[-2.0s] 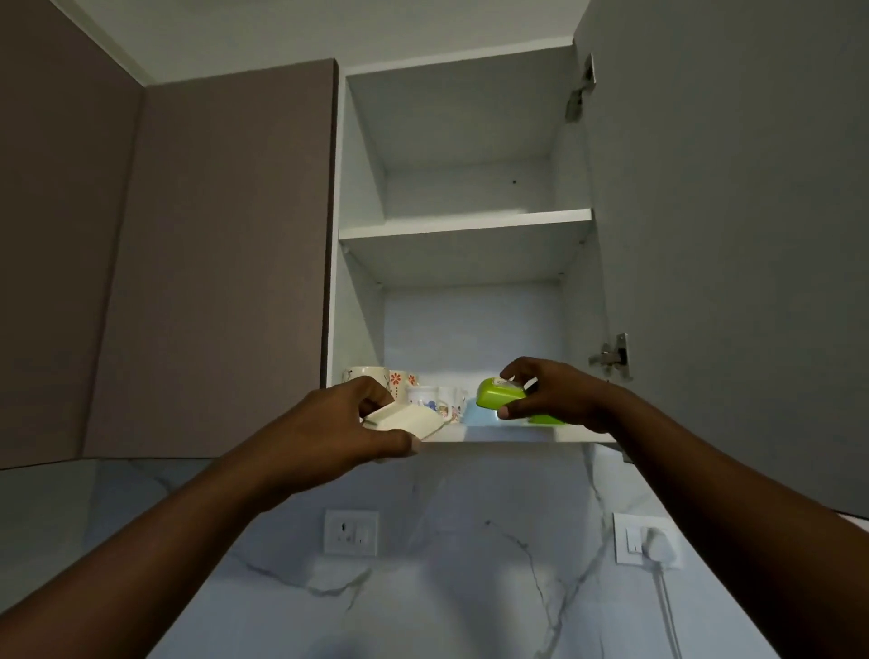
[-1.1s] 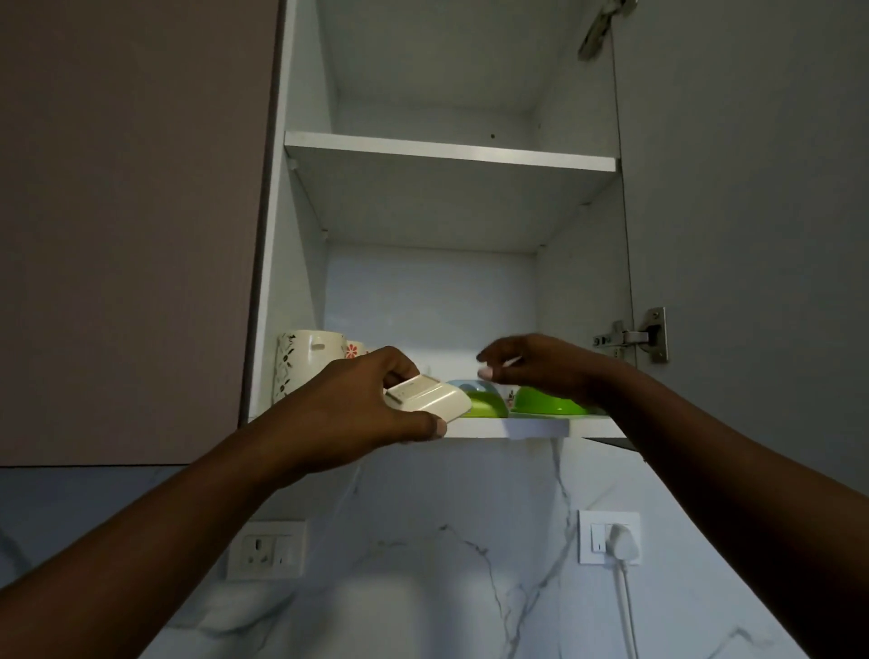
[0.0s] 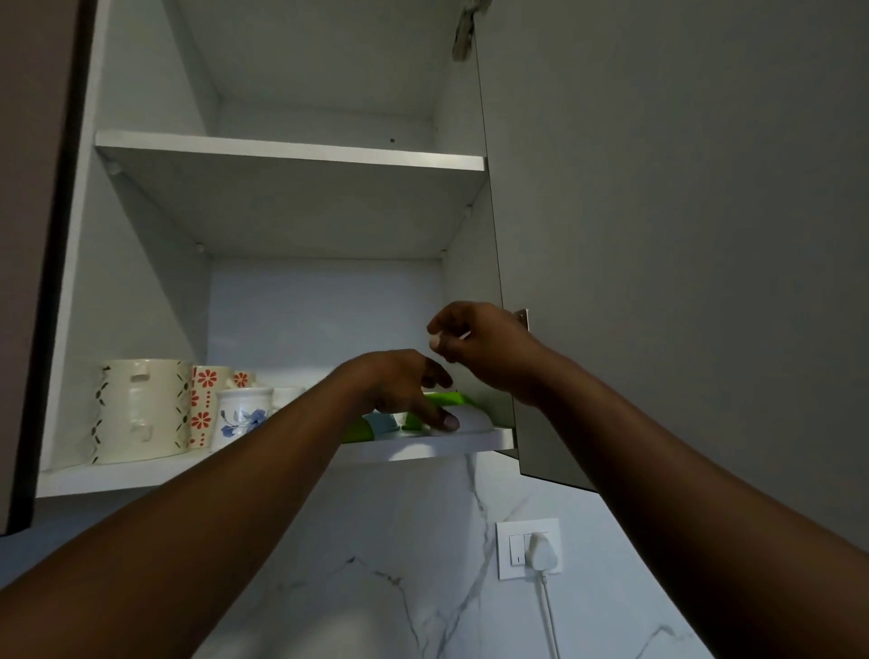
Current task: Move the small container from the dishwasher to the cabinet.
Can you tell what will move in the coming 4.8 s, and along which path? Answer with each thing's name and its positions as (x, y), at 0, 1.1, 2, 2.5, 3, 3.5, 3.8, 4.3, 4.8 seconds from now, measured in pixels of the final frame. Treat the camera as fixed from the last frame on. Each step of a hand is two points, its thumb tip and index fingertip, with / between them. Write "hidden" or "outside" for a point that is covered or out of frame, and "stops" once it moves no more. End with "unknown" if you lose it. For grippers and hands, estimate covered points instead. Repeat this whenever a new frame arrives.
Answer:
small lime green container: (357, 431) (347, 428) (337, 430) (337, 430) (337, 430) (337, 430) (337, 430) (337, 430) hidden
small cream container: (462, 420) (419, 422) (421, 420) (421, 420) (421, 420) (421, 420) (421, 420) (421, 420) hidden
upper cabinet door with taped drawing: (686, 217) (686, 217) (686, 217) (686, 217) (686, 217) (686, 217) (665, 176) (575, 108) (348, 58)
left hand: (457, 422)/(452, 380) (338, 436)/(347, 411) (304, 399)/(313, 370) (226, 439)/(237, 391) outside/(195, 615) unknown
right hand: (431, 338)/(429, 328) (421, 424)/(416, 400) (387, 377)/(381, 364) (351, 415)/(346, 388) (568, 591)/(492, 497) unknown

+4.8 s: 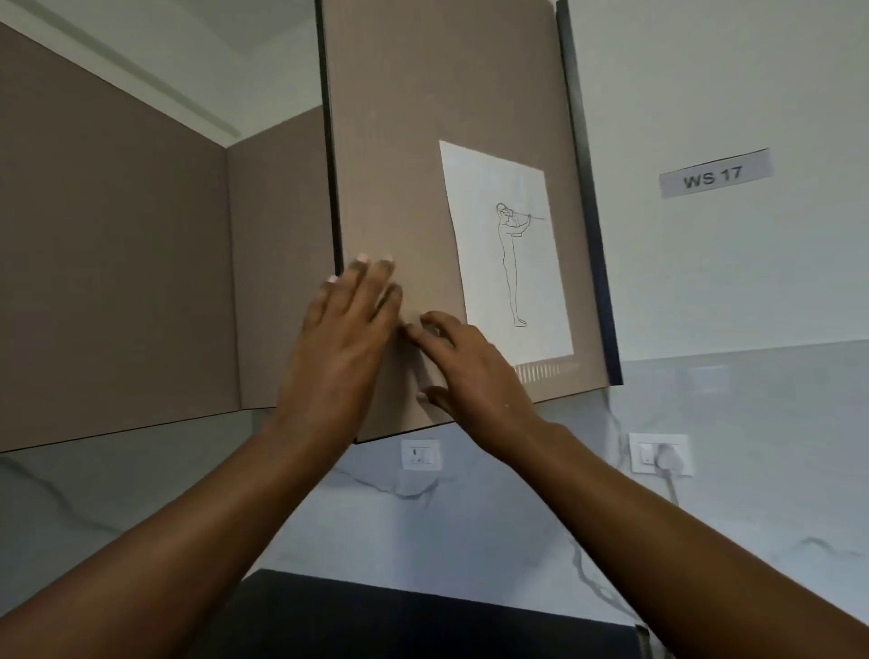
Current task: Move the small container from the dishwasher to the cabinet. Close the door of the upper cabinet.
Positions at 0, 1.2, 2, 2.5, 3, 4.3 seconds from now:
upper cabinet door with taped drawing: (455, 204) (487, 278) (455, 261) (445, 294) (445, 294) hidden
left hand: (375, 360)/(392, 285) (398, 391)/(393, 361) (386, 385)/(393, 357) (385, 437)/(387, 416) outside/(395, 651) outside
right hand: (423, 396)/(408, 326) (432, 385)/(423, 348) (433, 390)/(417, 349) (432, 426)/(414, 408) outside outside

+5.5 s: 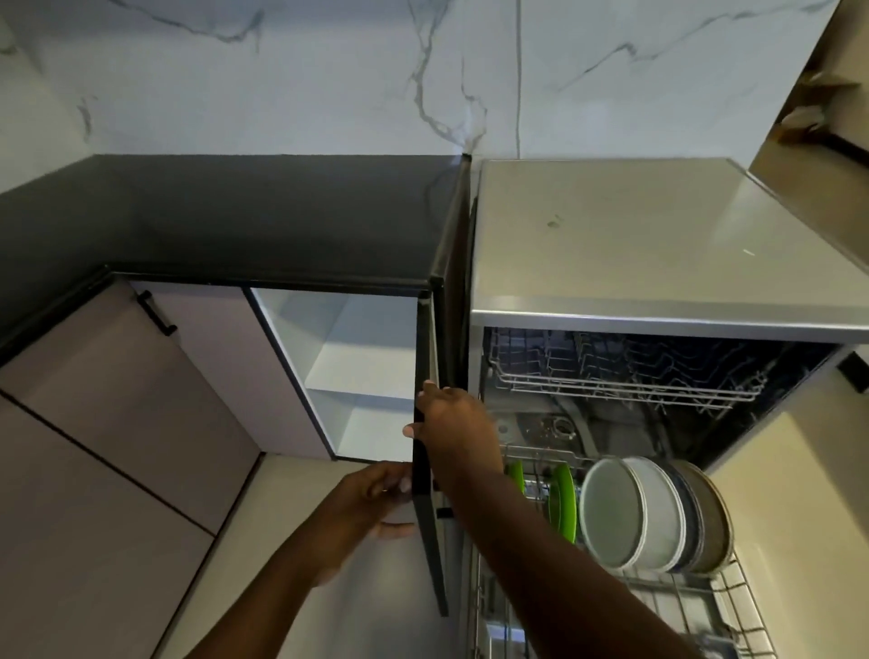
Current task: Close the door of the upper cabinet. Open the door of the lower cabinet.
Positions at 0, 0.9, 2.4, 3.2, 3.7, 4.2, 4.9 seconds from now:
white plate: (611, 512) (611, 512) (578, 511) (582, 516) hidden hidden hidden
white plate: (656, 515) (656, 515) (651, 499) (631, 495) (601, 516) (600, 523) hidden
dark grey speckled plate: (687, 516) (687, 516) (687, 516) (673, 500) (663, 489) (663, 506) (597, 531)
left hand: (420, 479)/(428, 465) (480, 611)/(483, 626) (537, 475)/(526, 494) (541, 479)/(536, 501) (558, 490)/(557, 488) (568, 493)/(552, 496) (575, 492)/(567, 503)
right hand: (406, 421)/(418, 398) (563, 488)/(558, 480) (674, 519)/(683, 501) (688, 473)/(681, 448) (663, 499)/(665, 479) (683, 487)/(690, 472) (675, 500)/(670, 478)

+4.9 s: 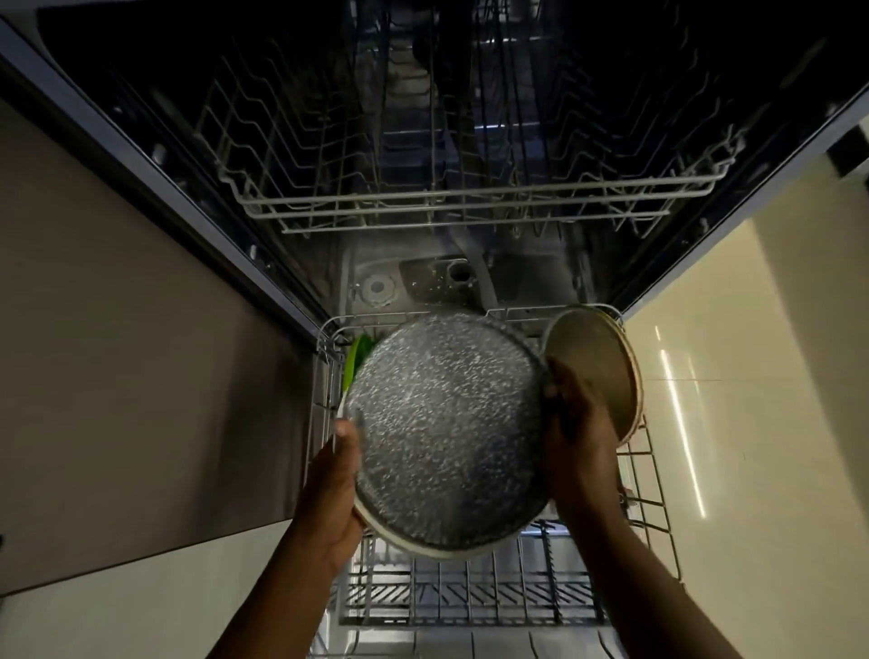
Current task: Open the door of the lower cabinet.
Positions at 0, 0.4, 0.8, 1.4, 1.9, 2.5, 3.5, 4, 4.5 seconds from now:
dark grey speckled plate: (447, 432) (431, 451) (410, 436) hidden hidden hidden hidden hidden hidden
tan speckled plate: (595, 374) (587, 375) (621, 356) (415, 450) (396, 428) hidden hidden outside outside
left hand: (361, 413)/(385, 412) (367, 447)/(372, 431) (346, 431)/(356, 419) (297, 429)/(355, 407) (309, 396)/(334, 384) unknown
right hand: (549, 389)/(547, 352) (598, 395)/(650, 353) (692, 319)/(703, 257) (502, 394)/(501, 356) (506, 339)/(499, 303) unknown

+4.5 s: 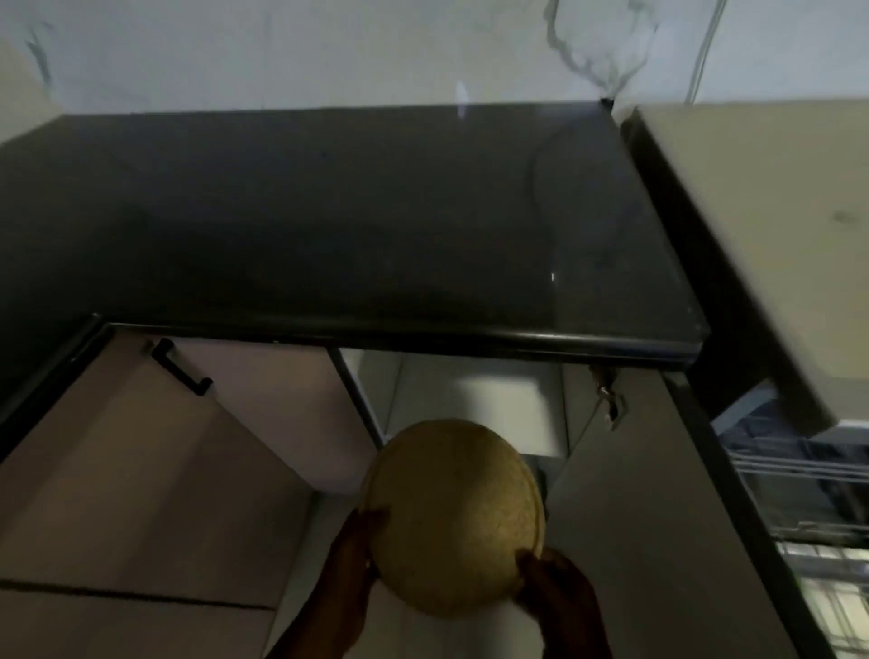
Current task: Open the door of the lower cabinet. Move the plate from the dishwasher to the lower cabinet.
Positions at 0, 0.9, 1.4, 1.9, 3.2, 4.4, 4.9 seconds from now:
tan speckled plate: (452, 516) (477, 409) (473, 391) stops
green divided plate: (731, 580) (731, 580) (731, 580) (731, 580) (731, 580) outside outside
left hand: (406, 504)/(386, 502) (437, 440)/(435, 440) (432, 434)/(433, 429) (507, 394)/(529, 407) outside outside/(816, 597) outside
right hand: (512, 553)/(514, 560) (521, 433)/(525, 436) (503, 444)/(501, 435) (545, 435)/(531, 438) outside (850, 616)/(824, 603) (847, 635)/(840, 647)

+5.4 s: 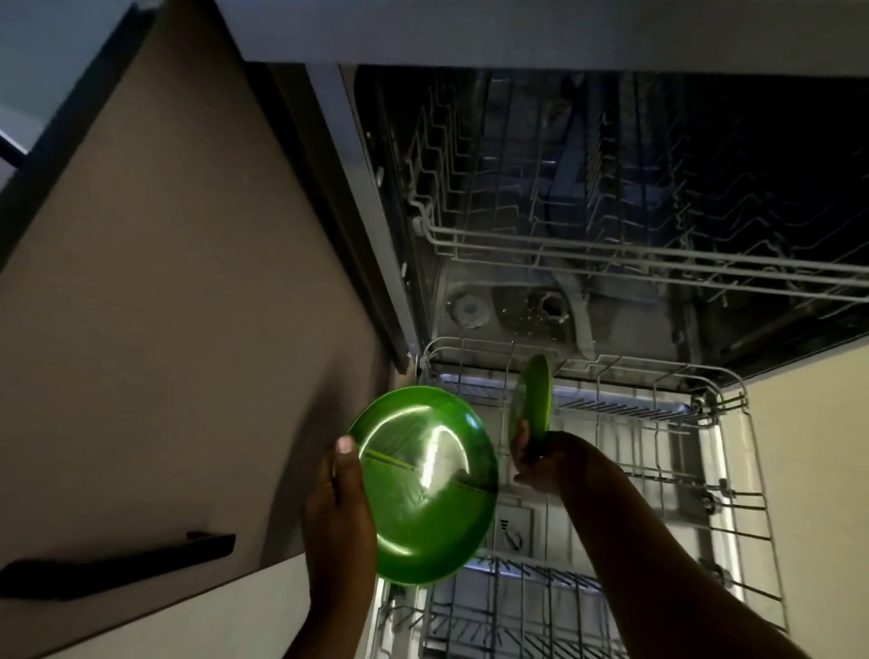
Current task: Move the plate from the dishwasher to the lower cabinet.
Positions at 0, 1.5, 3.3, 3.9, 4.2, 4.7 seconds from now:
green divided plate: (531, 410) hidden (39, 281) (228, 187) (224, 172) (125, 139)

